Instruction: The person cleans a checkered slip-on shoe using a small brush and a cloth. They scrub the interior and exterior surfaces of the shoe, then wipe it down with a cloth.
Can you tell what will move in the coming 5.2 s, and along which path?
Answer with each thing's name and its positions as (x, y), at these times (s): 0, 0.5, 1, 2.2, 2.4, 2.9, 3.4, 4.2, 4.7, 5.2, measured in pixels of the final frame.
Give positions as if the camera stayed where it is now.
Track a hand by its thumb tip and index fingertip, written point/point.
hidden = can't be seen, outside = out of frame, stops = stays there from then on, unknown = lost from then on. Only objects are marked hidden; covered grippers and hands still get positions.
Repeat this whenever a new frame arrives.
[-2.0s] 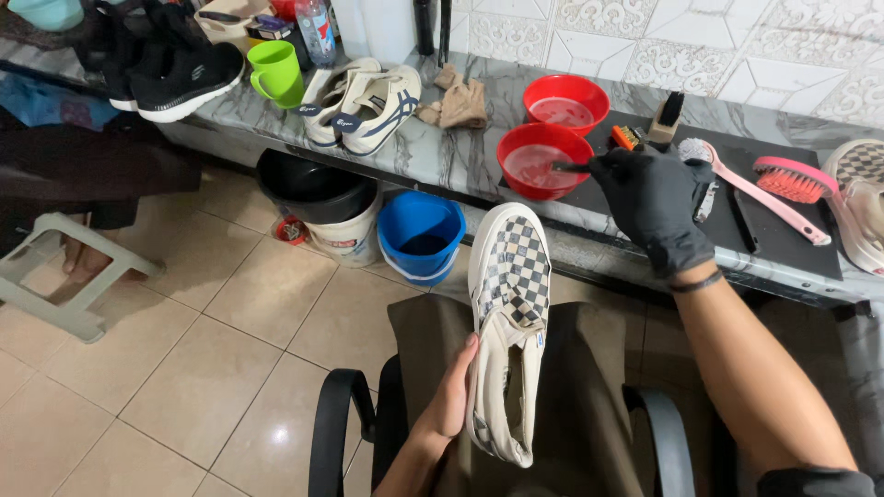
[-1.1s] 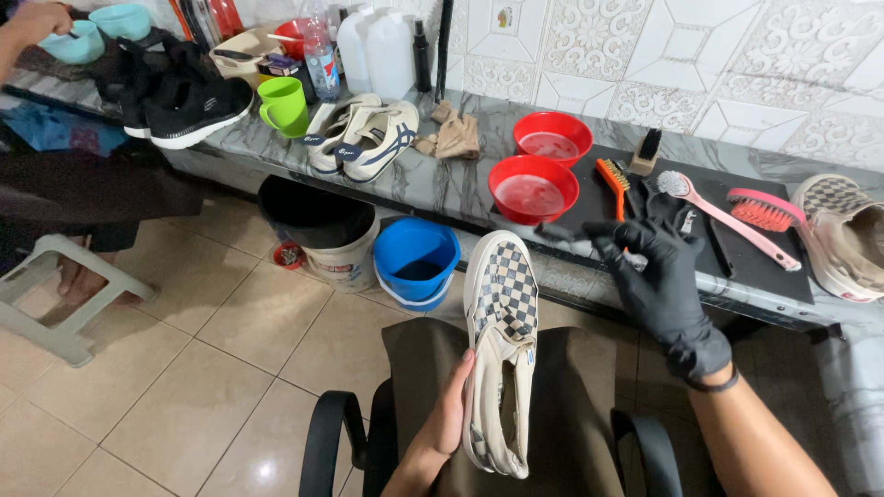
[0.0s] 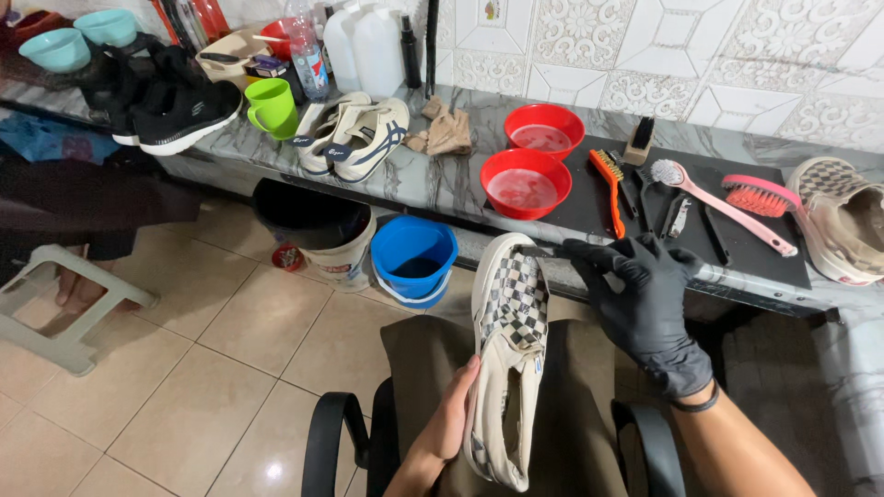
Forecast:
checkered slip-on shoe: (508, 356) (514, 364) (498, 350) (478, 339) (485, 342) (504, 353) (497, 350) (494, 345) (497, 353) (503, 349)
small black brush: (552, 253) (578, 240) (578, 197) (543, 178) (555, 181) (561, 275) (527, 333) (530, 328) (532, 325) (580, 263)
left hand: (477, 365)/(504, 354) (479, 374)/(517, 366) (466, 355)/(506, 345) (448, 346)/(475, 346) (455, 349)/(489, 342) (472, 363)/(512, 355) (465, 367)/(500, 355) (464, 361)/(501, 345) (465, 367)/(503, 359) (475, 363)/(507, 345)
right hand: (582, 264)/(577, 258) (609, 264)/(596, 244) (596, 208)/(592, 202) (568, 177)/(561, 171) (590, 193)/(573, 182) (583, 270)/(594, 273) (542, 326)/(549, 333) (554, 325)/(564, 321) (555, 320)/(562, 319) (601, 266)/(611, 270)

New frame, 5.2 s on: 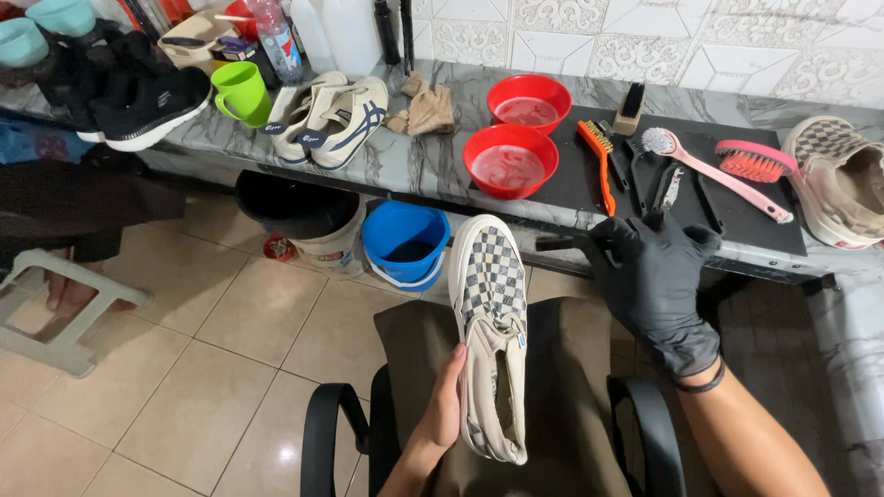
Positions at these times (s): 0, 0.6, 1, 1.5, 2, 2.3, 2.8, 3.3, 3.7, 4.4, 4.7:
checkered slip-on shoe: (490, 335) (493, 339) (500, 343) (493, 339) (490, 335) (482, 330) (478, 330) (476, 330) (472, 327) (487, 336) (486, 335)
small black brush: (566, 243) (562, 236) (538, 248) (530, 279) (528, 311) (628, 162) (569, 168) stops
left hand: (461, 352)/(495, 331) (465, 352)/(504, 336) (474, 356)/(514, 349) (465, 357)/(501, 340) (461, 353)/(493, 334) (455, 350)/(485, 332) (448, 350)/(478, 335) (447, 347)/(485, 332) (442, 345)/(479, 331) (460, 353)/(495, 335) (460, 352)/(495, 333)
right hand: (587, 246)/(598, 250) (581, 238)/(595, 246) (560, 247)/(572, 261) (549, 274)/(560, 278) (549, 303)/(549, 310) (633, 200)/(624, 182) (593, 176)/(588, 154) (626, 192)/(633, 174) (633, 209)/(630, 191) (618, 215)/(622, 194) (618, 215)/(621, 196)

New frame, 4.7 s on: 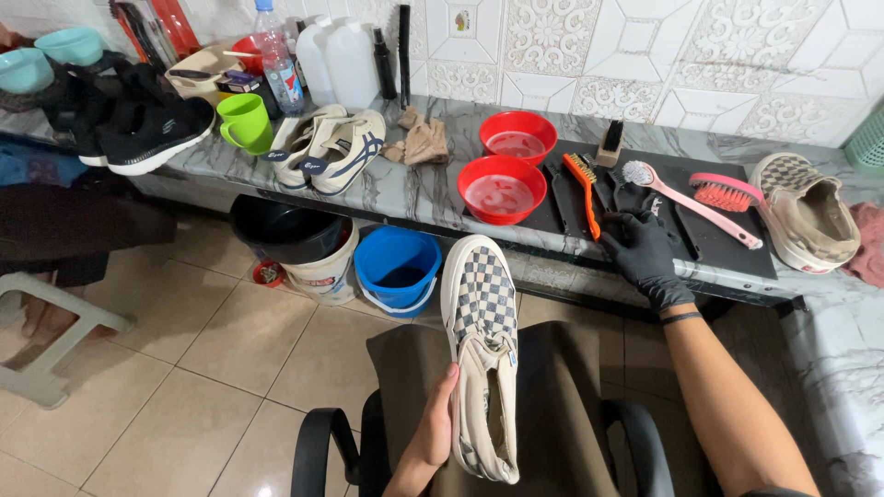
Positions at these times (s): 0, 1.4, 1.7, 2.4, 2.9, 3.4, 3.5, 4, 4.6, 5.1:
small black brush: (557, 197) (557, 197) (557, 197) (557, 197) (580, 140) (522, 185) (525, 184) (537, 191) (570, 168) (554, 204)
left hand: (455, 372)/(488, 353) (456, 372)/(490, 356) (457, 373)/(491, 355) (456, 370)/(489, 351) (449, 374)/(482, 366) (450, 371)/(486, 359) (448, 369)/(487, 355) (436, 362)/(479, 349) stops
right hand: (603, 241)/(605, 223) (600, 241)/(603, 225) (600, 240)/(603, 225) (577, 213)/(592, 203) (605, 152)/(607, 158) (548, 200)/(549, 191) (552, 197)/(551, 187) (573, 207)/(566, 201) (581, 193)/(576, 172) (547, 256)/(541, 242)

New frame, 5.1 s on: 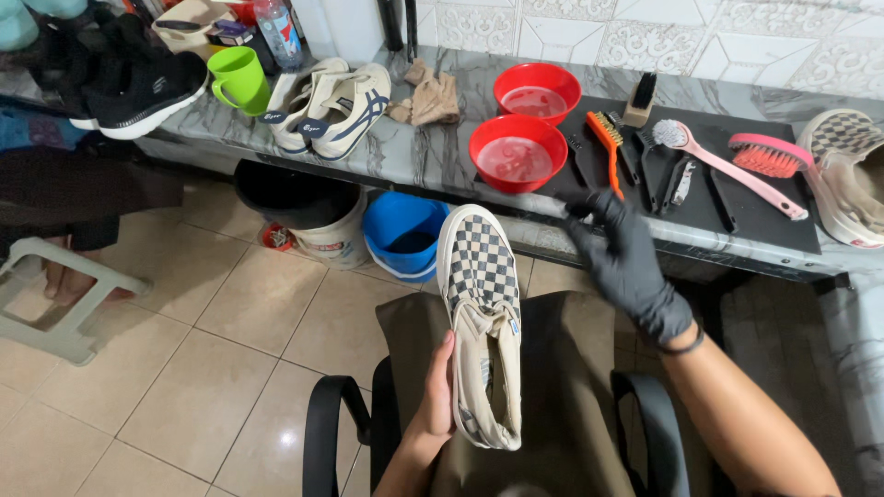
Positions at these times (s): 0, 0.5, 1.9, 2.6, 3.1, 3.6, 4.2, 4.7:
checkered slip-on shoe: (481, 323) (481, 322) (499, 289) (527, 256) (522, 256) (529, 263) (525, 273) (534, 256)
small black brush: (577, 166) (577, 166) (577, 166) (577, 166) (577, 200) (682, 137) (685, 144) (679, 126)
orange wire brush: (610, 150) (610, 150) (596, 109) (596, 119) stops
left hand: (450, 338)/(487, 318) (453, 339)/(483, 320) (463, 306)/(489, 305) (490, 264)/(551, 285) (482, 265)/(529, 264) (495, 311)/(490, 277) (490, 304)/(491, 283) (497, 263)/(559, 286)
right hand: (568, 227)/(562, 211) (515, 314)/(524, 300) (574, 163)/(587, 149) (618, 199)/(625, 190) (575, 212)/(581, 209) (637, 172)/(646, 191) (638, 192)/(646, 197) (659, 189)/(668, 196)

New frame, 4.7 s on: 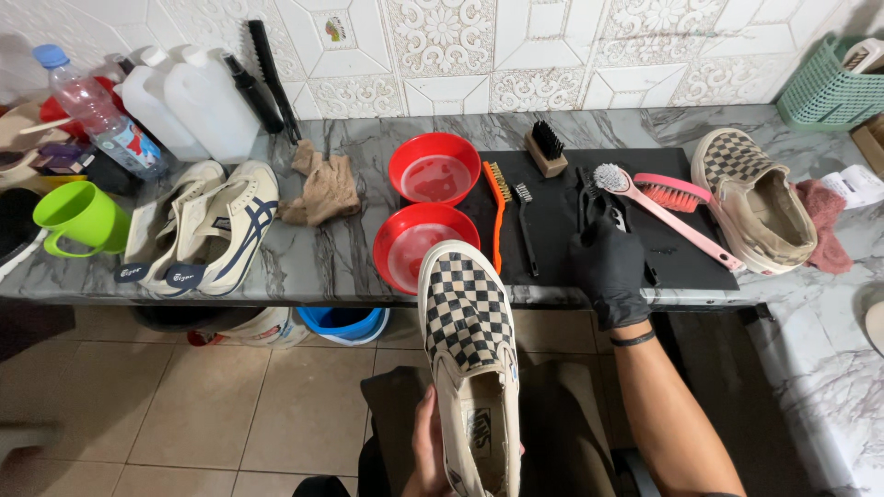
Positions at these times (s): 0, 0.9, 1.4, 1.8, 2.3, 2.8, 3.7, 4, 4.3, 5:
checkered slip-on shoe: (470, 367) (468, 366) (475, 368) (472, 367) (473, 370) (473, 370) (479, 372) stops
small black brush: (581, 207) (548, 209) (552, 219) (552, 219) (552, 219) (552, 219) (552, 219) (552, 219) (547, 219) (531, 233)
small black brush with white bristles: (526, 226) (526, 226) (526, 226) (526, 226) (526, 226) (520, 212) (513, 212) (513, 225) stops
left hand: (432, 390)/(504, 392) (430, 390)/(494, 381) (437, 392)/(479, 375) (436, 391)/(473, 374) (436, 391)/(470, 375) (435, 393)/(468, 377) (442, 393)/(480, 376) (443, 393)/(475, 378) (446, 397)/(478, 380) (444, 402)/(466, 387)
right hand: (578, 245)/(588, 250) (534, 239)/(550, 249) (584, 252)/(592, 251) (569, 255)/(578, 259) (507, 242)/(535, 247) (501, 257)/(504, 270) (502, 253)/(518, 262) (540, 254)/(554, 242) (528, 258)/(542, 264) (554, 251)/(564, 243)

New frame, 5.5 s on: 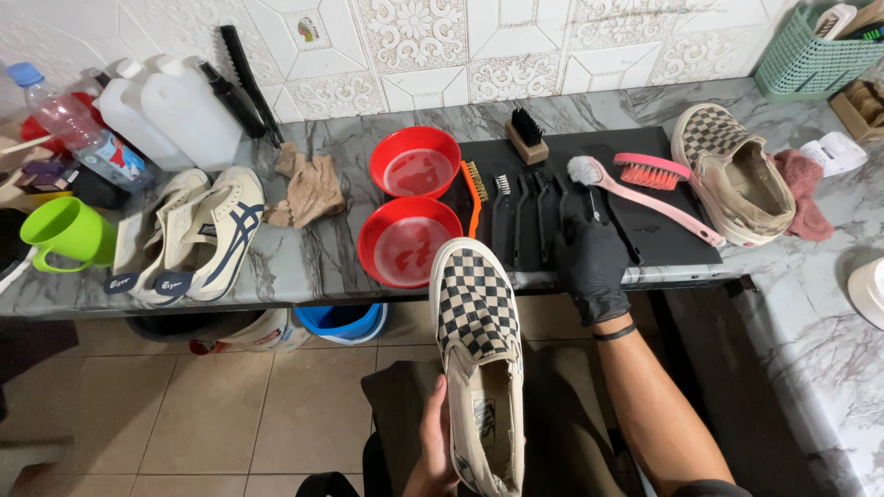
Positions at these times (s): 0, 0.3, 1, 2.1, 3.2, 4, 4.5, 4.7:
checkered slip-on shoe: (478, 363) (472, 365) (444, 360) (371, 336) (381, 331) (403, 322) (354, 326) (391, 323)
small black brush: (562, 204) (544, 224) stops
long-handled pink brush with white bristles: (644, 200) (640, 201) (558, 159) (481, 260) (421, 369) (449, 352) (429, 369) (447, 344)
left hand: (442, 383)/(485, 365) (436, 386)/(474, 369) (412, 385)/(477, 373) (338, 368)/(391, 327) (351, 363)/(426, 324) (377, 357)/(424, 312) (332, 364)/(371, 320) (359, 357)/(412, 315)
right hand: (560, 241)/(567, 240) (616, 212)/(629, 197) (585, 177)/(568, 159) (541, 281)/(516, 256) (496, 424)/(445, 376) (456, 372)/(441, 342) (510, 427)/(455, 378) (486, 394)/(440, 342)

